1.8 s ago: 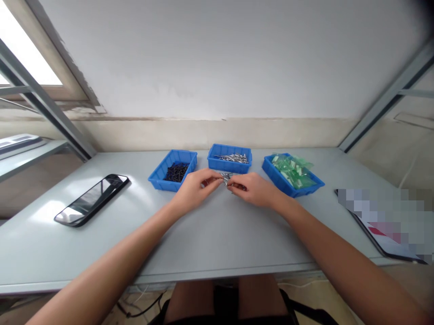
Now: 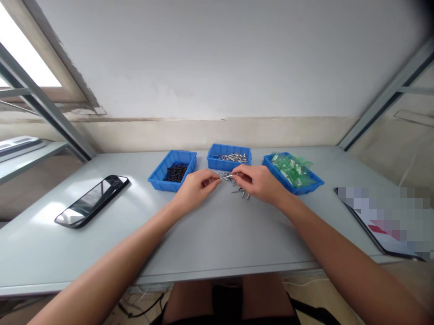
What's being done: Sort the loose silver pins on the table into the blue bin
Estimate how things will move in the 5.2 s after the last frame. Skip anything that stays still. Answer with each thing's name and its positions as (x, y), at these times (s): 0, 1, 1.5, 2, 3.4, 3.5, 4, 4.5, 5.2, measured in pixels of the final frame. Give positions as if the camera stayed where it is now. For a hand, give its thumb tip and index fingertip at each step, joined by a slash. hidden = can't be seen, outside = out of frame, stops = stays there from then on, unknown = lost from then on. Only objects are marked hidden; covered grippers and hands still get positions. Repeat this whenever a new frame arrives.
left hand: (219, 182)/(220, 184) (220, 182)/(221, 184) (221, 186)/(222, 189) (219, 176)/(219, 179) (221, 183)/(222, 181) (221, 183)/(223, 183) (224, 184)/(225, 185) (223, 182)/(225, 181) (224, 190)/(225, 192)
right hand: (235, 178)/(232, 179) (234, 178)/(232, 180) (234, 178)/(231, 179) (233, 180)/(231, 182) (232, 181)/(231, 186) (232, 181)/(231, 185) (226, 190)/(229, 195) (229, 188)/(227, 190) (228, 187)/(224, 187)

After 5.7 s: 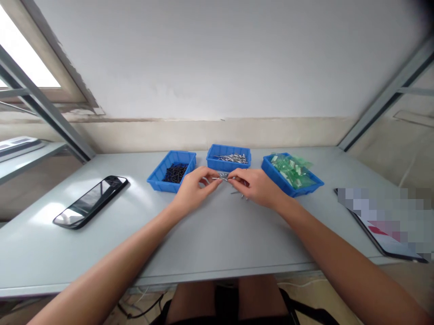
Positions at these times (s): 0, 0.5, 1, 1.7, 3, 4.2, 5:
left hand: (221, 181)/(220, 181) (221, 182)/(221, 181) (222, 188)/(222, 189) (224, 187)/(222, 187) (224, 186)/(222, 186) (222, 189)/(222, 193) (224, 183)/(225, 181)
right hand: (231, 183)/(228, 183) (229, 187)/(225, 185) (229, 186)/(224, 185) (229, 188)/(226, 191) (229, 187)/(226, 190) (232, 181)/(226, 183) (226, 189)/(227, 194)

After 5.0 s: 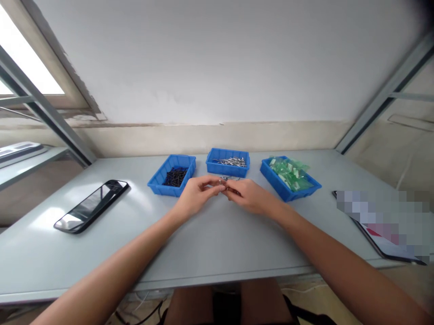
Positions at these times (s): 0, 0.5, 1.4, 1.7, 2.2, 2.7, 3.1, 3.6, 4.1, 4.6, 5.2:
blue bin of black screws: (172, 175) (172, 175) (172, 175) (172, 175) (172, 175) (172, 174) (177, 177) (184, 177) (183, 181) stops
left hand: (223, 186)/(224, 184) (224, 191)/(223, 178) (222, 202)/(226, 199) (223, 203)/(226, 201) (223, 203)/(225, 201) (207, 180)/(208, 178) (202, 181)/(205, 179) (207, 185)/(212, 181) (228, 212)/(233, 211) (225, 203)/(231, 201) (221, 189)/(221, 185)
right hand: (226, 192)/(227, 197) (228, 188)/(225, 188) (245, 180)/(243, 182) (243, 178)/(240, 177) (241, 175)/(240, 175) (244, 170)/(239, 169) (244, 172)/(236, 171) (246, 167)/(242, 162) (253, 185)/(244, 186) (246, 184)/(244, 187) (233, 182)/(229, 183)

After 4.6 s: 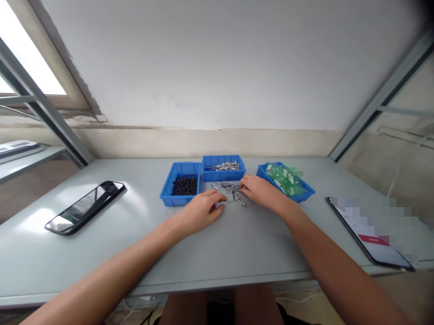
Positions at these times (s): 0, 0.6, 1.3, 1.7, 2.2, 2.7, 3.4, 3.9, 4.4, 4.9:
left hand: (222, 207)/(228, 205) (218, 192)/(219, 189) (219, 192)/(220, 193) (218, 189)/(219, 191) (217, 188)/(217, 189) (219, 195)/(221, 195) (220, 192)/(222, 190) (218, 190)/(220, 192) (222, 200)/(219, 202) (218, 190)/(217, 190)
right hand: (243, 188)/(241, 192) (230, 186)/(226, 187) (227, 186)/(224, 185) (223, 192)/(219, 193) (228, 187)/(227, 188) (227, 190)/(224, 189) (224, 193)/(222, 196) (225, 192)/(224, 192) (224, 197)/(222, 193) (227, 190)/(227, 191)

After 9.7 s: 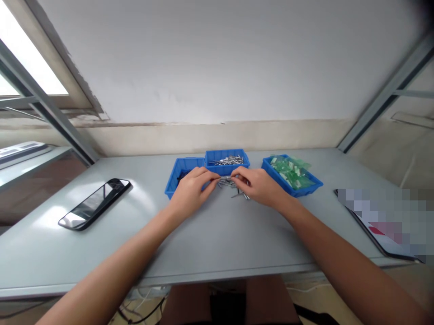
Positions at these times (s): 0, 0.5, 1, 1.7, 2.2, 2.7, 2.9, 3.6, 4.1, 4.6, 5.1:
left hand: (217, 181)/(219, 181) (219, 185)/(220, 186) (218, 182)/(219, 183) (220, 182)/(223, 181) (222, 190)/(226, 186) (222, 183)/(223, 181) (221, 183)/(223, 180) (220, 184)/(222, 182) (218, 182)/(220, 182) (215, 179)/(217, 173) (225, 200)/(230, 198)

